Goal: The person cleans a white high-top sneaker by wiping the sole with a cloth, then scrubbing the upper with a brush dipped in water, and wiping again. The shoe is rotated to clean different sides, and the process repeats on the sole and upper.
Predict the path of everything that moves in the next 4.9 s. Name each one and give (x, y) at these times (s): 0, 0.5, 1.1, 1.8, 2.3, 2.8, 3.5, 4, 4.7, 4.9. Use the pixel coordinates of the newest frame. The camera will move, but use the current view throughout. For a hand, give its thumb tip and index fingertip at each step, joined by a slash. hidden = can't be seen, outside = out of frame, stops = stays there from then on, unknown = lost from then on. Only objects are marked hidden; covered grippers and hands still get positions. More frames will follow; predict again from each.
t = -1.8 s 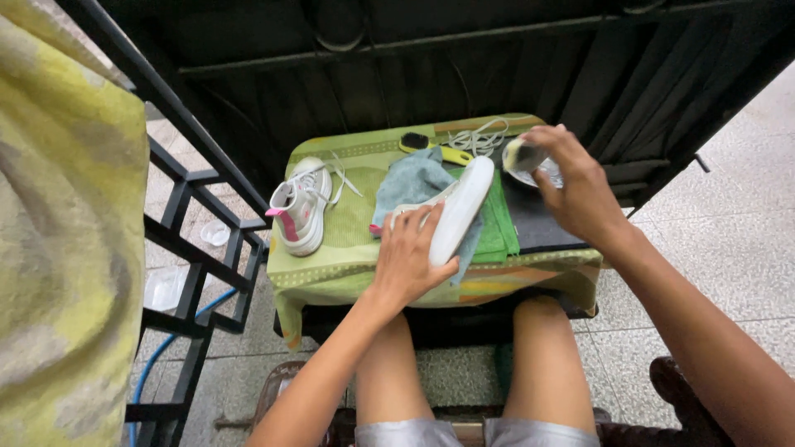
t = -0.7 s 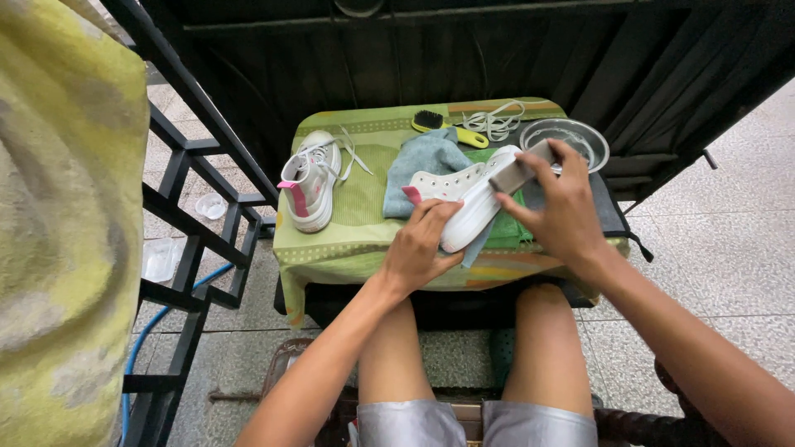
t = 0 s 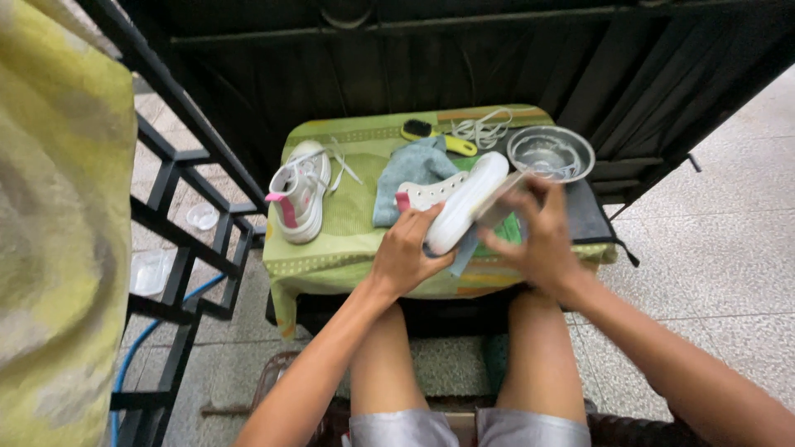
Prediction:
block scrub brush with pale yellow bristles: (502, 200) (478, 221) (477, 218) (487, 197) (467, 226) (487, 199) (520, 184) (493, 203) (485, 197) (506, 178)
left hand: (455, 251)/(441, 205) (451, 258)/(445, 210) (452, 261)/(451, 220) (451, 263)/(448, 223) (461, 261)/(455, 217) (460, 260)/(452, 216) (452, 258)/(445, 213) (439, 261)/(440, 215) (437, 265)/(435, 216) (452, 253)/(434, 213)
right hand: (483, 234)/(504, 195) (464, 261)/(473, 219) (466, 260)/(466, 213) (472, 231)/(480, 188) (456, 264)/(463, 218) (469, 231)/(481, 187) (496, 210)/(519, 171) (476, 241)/(488, 192) (468, 224)/(480, 178) (483, 204)/(503, 161)

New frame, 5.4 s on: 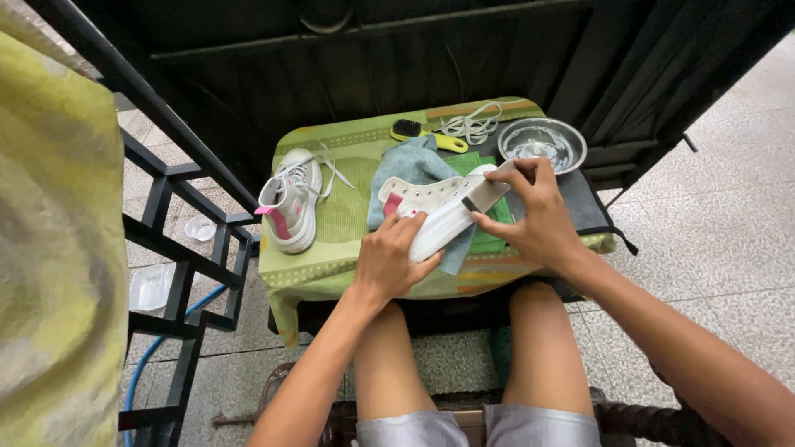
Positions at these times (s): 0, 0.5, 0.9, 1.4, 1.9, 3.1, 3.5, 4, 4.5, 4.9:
white high-top sneaker without laces: (439, 209) (440, 207) (439, 205) (439, 210) (440, 206) (437, 210) (438, 211) (429, 198) (423, 207) (423, 205)
block scrub brush with pale yellow bristles: (489, 189) (512, 176) (484, 210) (502, 170) (449, 219) (487, 188) (494, 170) (520, 148) (492, 177) (482, 194)
left hand: (440, 253)/(423, 216) (441, 253)/(423, 214) (435, 253)/(419, 213) (446, 255)/(426, 218) (446, 256)/(428, 225) (443, 257)/(424, 219) (444, 257)/(426, 220) (418, 247)/(403, 208) (409, 247)/(399, 208) (409, 247)/(399, 208)
right hand: (474, 217)/(487, 172) (488, 203)/(512, 161) (468, 248)/(480, 203) (480, 196)/(500, 155) (438, 258)/(440, 213) (480, 220)/(477, 173) (484, 199)/(486, 159) (501, 171)/(518, 127) (472, 203)/(496, 163) (463, 222)/(481, 175)

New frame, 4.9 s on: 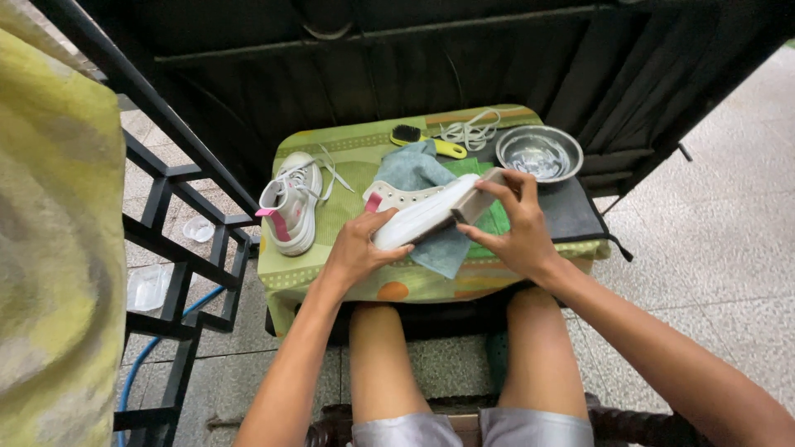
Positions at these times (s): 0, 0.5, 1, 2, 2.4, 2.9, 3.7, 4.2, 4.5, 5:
white high-top sneaker without laces: (421, 209) (422, 208) (420, 210) (427, 212) (426, 215) (428, 214) (438, 217) (441, 214) stops
block scrub brush with pale yellow bristles: (479, 199) (501, 173) (487, 176) (492, 167) (471, 192) (490, 176) (468, 202) (470, 204) (469, 198) (479, 186)
left hand: (407, 251)/(397, 212) (406, 252)/(396, 211) (408, 252)/(398, 212) (416, 258)/(404, 217) (416, 259)/(404, 219) (422, 256)/(409, 213) (451, 250)/(417, 217) (457, 249)/(421, 223) (458, 248)/(422, 222) (443, 260)/(424, 221)
right hand: (461, 227)/(479, 181) (484, 193)/(502, 158) (475, 195)/(484, 158) (482, 188)/(490, 150) (466, 216)/(463, 172) (474, 205)/(485, 161) (459, 232)/(462, 185) (450, 238)/(464, 191) (449, 234)/(462, 189) (459, 220)/(475, 173)

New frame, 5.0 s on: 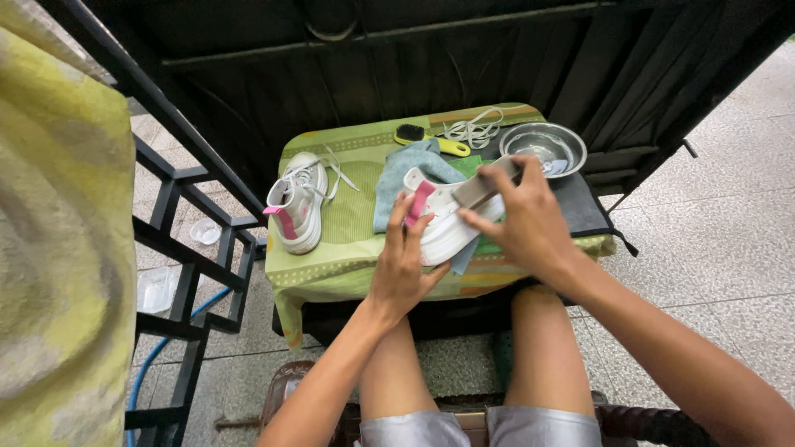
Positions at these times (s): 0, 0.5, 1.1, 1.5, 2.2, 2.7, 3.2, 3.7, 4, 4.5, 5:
white high-top sneaker without laces: (451, 215) (449, 207) (441, 206) (442, 204) (438, 207) (437, 204) (435, 203) (439, 209) (442, 212) (448, 207) (450, 206)
block scrub brush with pale yellow bristles: (486, 183) (444, 232) (461, 217) (437, 235) (461, 213) (488, 181) (512, 175) (497, 177) (500, 175) (471, 205) (450, 219)
left hand: (450, 257)/(431, 218) (464, 274)/(425, 223) (450, 247)/(415, 216) (442, 248)/(418, 223) (437, 242)/(412, 218) (430, 242)/(408, 213) (427, 243)/(405, 213) (433, 246)/(412, 219) (442, 247)/(419, 220) (453, 244)/(429, 216) (458, 246)/(417, 210)
right hand: (466, 217)/(481, 170) (432, 279)/(432, 220) (447, 255)/(456, 203) (433, 276)/(432, 225) (449, 251)/(454, 203) (469, 213)/(485, 171) (492, 196)/(507, 162) (482, 203)/(493, 162) (484, 199)/(498, 160) (454, 239)/(461, 193) (440, 257)/(439, 202)

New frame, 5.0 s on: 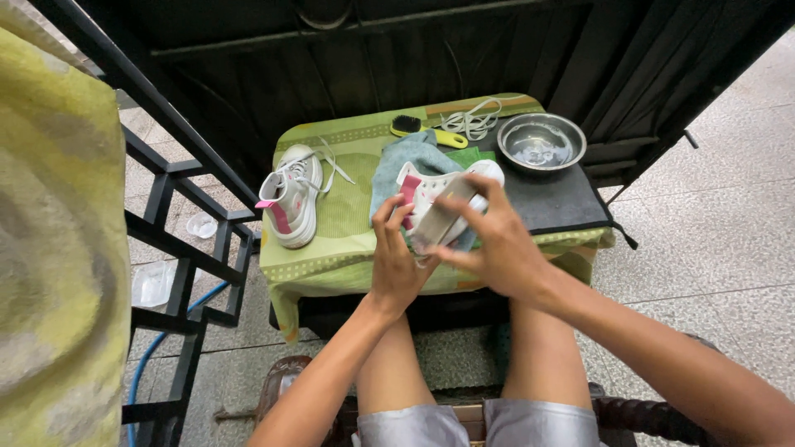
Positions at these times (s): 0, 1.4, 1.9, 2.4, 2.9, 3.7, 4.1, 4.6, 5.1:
white high-top sneaker without laces: (443, 200) (433, 196) (431, 203) (433, 207) (431, 205) (427, 209) (426, 208) (412, 187) (367, 163)
block scrub brush with pale yellow bristles: (443, 214) (516, 158) (504, 165) (490, 170) (488, 186) (478, 188) (490, 183) (505, 192) (503, 195)
left hand: (453, 241)/(410, 205) (430, 234)/(403, 199) (418, 241)/(399, 205) (419, 243)/(401, 209) (416, 244)/(400, 210) (425, 258)/(402, 225) (423, 257)/(396, 220) (413, 240)/(387, 212) (383, 215)/(349, 201)
right hand: (434, 252)/(432, 196) (492, 179)/(514, 146) (488, 188)/(498, 147) (481, 191)/(484, 151) (477, 208)/(481, 165) (460, 221)/(472, 178) (473, 208)/(490, 169) (514, 185)/(513, 199) (519, 195)/(515, 192)

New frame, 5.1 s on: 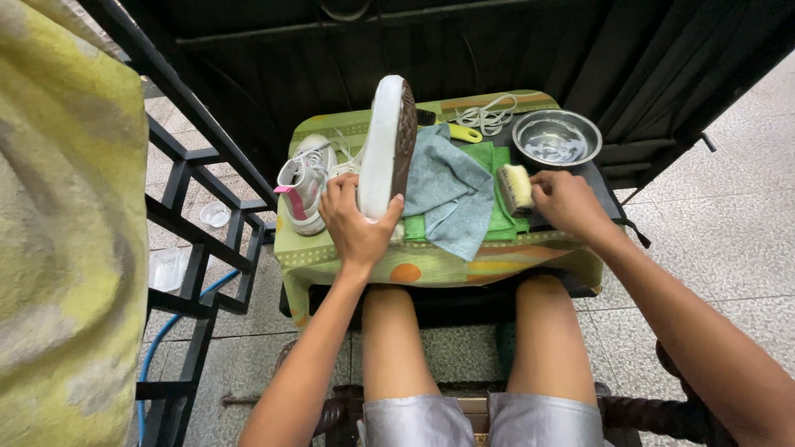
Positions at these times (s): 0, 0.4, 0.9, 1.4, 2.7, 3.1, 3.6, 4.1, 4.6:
white high-top sneaker without laces: (384, 151) (398, 158) (424, 186) (412, 208) (392, 221) (396, 216) (401, 210) (388, 194) (394, 195)
light blue cloth: (446, 189) (447, 205) (495, 150) (455, 168) (437, 184) (421, 183) (427, 179) (423, 184) (421, 164)
left hand: (397, 204)/(365, 188) (411, 215)/(381, 193) (427, 231)/(401, 198) (416, 235)/(401, 204) (407, 242)/(381, 170) (401, 233)/(367, 163) (425, 222)/(380, 169) (382, 191)/(397, 195) (376, 183)/(386, 193)
right hand: (532, 189)/(528, 187) (446, 189)/(452, 171) (502, 81)/(501, 82) (418, 186)/(414, 176) (403, 216)/(394, 197) (388, 225)/(385, 197) (413, 194)/(420, 170) (404, 216)/(411, 176) (425, 190)/(433, 164)

